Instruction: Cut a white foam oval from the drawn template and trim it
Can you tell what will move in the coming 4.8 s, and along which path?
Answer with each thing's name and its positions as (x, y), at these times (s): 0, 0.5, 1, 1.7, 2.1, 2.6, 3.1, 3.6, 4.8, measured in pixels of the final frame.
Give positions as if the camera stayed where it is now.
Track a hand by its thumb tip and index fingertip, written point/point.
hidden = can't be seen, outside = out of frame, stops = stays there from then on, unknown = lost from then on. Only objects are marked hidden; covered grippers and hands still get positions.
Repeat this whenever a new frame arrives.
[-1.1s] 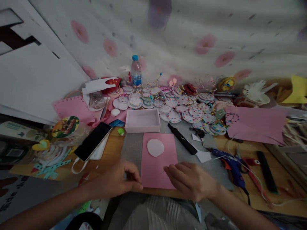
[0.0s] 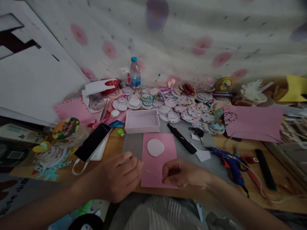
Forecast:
thin metal wire: (152, 172) (155, 173) (152, 162) (153, 167) (162, 173) (156, 164) (156, 169) (160, 163) (164, 169)
left hand: (137, 177)/(141, 172) (144, 185)/(138, 184) (133, 153)/(132, 160) (137, 160)/(139, 163) (143, 187)/(138, 188) (134, 161)/(139, 157) (130, 165)/(137, 159) (143, 165)/(139, 169) (158, 168)/(158, 168)
right hand: (164, 185)/(165, 182) (172, 168)/(172, 175) (167, 160)/(168, 166) (165, 173)/(172, 178) (180, 169)/(180, 172) (171, 161)/(170, 171) (168, 177)/(175, 177) (182, 165)/(179, 165) (166, 162)/(165, 170)

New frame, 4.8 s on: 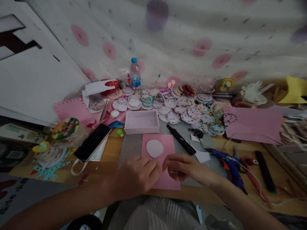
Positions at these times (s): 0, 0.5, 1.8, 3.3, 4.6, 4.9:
thin metal wire: (163, 170) (163, 168) (163, 182) (163, 181) (162, 169) (162, 169)
left hand: (156, 170)/(157, 170) (151, 169)/(157, 169) (157, 185)/(159, 193) (152, 182)/(157, 192) (159, 169)/(150, 172) (156, 169)/(150, 172)
right hand: (165, 164)/(164, 172) (163, 171)/(169, 174) (169, 187)/(172, 190) (173, 182)/(165, 190) (168, 171)/(165, 175) (171, 172)/(175, 179)

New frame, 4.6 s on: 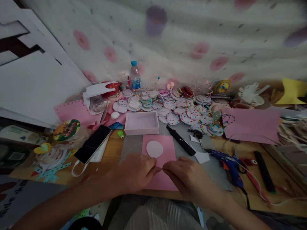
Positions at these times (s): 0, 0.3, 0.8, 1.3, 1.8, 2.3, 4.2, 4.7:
thin metal wire: (162, 169) (162, 169) (164, 174) (167, 177) (165, 176) (168, 183) (191, 181) (190, 172)
clear plastic bottle with green label and white cap: (11, 158) (11, 158) (11, 158) (11, 158) (11, 158) (11, 158) hidden (145, 146)
left hand: (159, 169)/(151, 172) (156, 169)/(150, 172) (156, 173)/(153, 180) (161, 177)/(163, 184) (151, 173)/(154, 179) (157, 183)/(158, 187) unknown
right hand: (168, 171)/(165, 175) (171, 172)/(174, 179) (176, 176)/(175, 187) (178, 178)/(174, 187) (182, 180)/(178, 188) (185, 188)/(181, 197) (211, 189)/(199, 185) (210, 179)/(198, 176)

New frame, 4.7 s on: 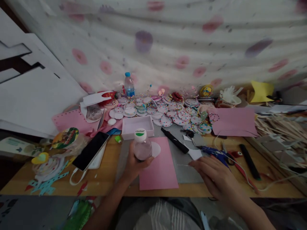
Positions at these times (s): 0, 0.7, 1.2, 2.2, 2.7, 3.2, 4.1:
thin metal wire: (183, 165) (183, 158) (185, 151) (166, 152) (157, 158) (167, 159) (159, 158)
clear plastic bottle with green label and white cap: (142, 148) (151, 159) (149, 160) (153, 174) (152, 177) (154, 177) (156, 176)
left hand: (152, 157)/(140, 141) (156, 171)/(150, 146) (153, 170)/(148, 147) (151, 156)/(154, 158) (145, 157)/(153, 161) unknown
right hand: (200, 169)/(190, 168) (195, 158)/(186, 157) (191, 150)/(186, 144) (175, 150)/(166, 151) (169, 154)/(163, 159) (182, 150)/(176, 156) (171, 153)/(167, 156)

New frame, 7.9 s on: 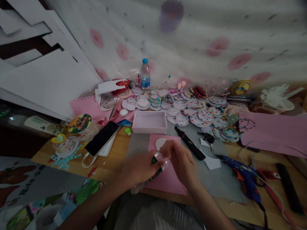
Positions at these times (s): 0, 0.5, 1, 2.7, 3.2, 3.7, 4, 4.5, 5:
thin metal wire: hidden hidden hidden (165, 162) (173, 165) (183, 168) (189, 171) hidden hidden
clear plastic bottle with green label and white cap: hidden hidden (152, 172) (152, 169) (152, 169) (155, 169) (157, 174) (157, 180) (158, 174)
right hand: (176, 141)/(169, 158) (185, 144)/(183, 165) (185, 144)/(183, 165) (181, 168)/(177, 185) (179, 173)/(170, 187) (186, 172)/(176, 172) (183, 168)/(175, 173) (178, 163)/(175, 175) (211, 167)/(199, 178)

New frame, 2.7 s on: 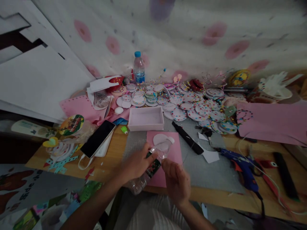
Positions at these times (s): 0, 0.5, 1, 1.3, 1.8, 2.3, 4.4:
thin metal wire: (162, 160) (170, 162) (180, 166) (187, 168) hidden hidden hidden
clear plastic bottle with green label and white cap: (150, 167) (149, 167) (152, 167) (154, 173) (154, 180) (156, 173) (152, 188)
left hand: (158, 153)/(154, 152) (154, 149)/(151, 154) (146, 145)/(152, 152) (148, 148)/(160, 154) (148, 151)/(170, 166) (149, 151)/(159, 149) (145, 171)/(155, 171)
right hand: (179, 166)/(175, 182) (177, 170)/(168, 185) (184, 169)/(173, 169) (181, 165)/(172, 171) (175, 160)/(172, 173) (209, 164)/(197, 176) (169, 150)/(178, 161)

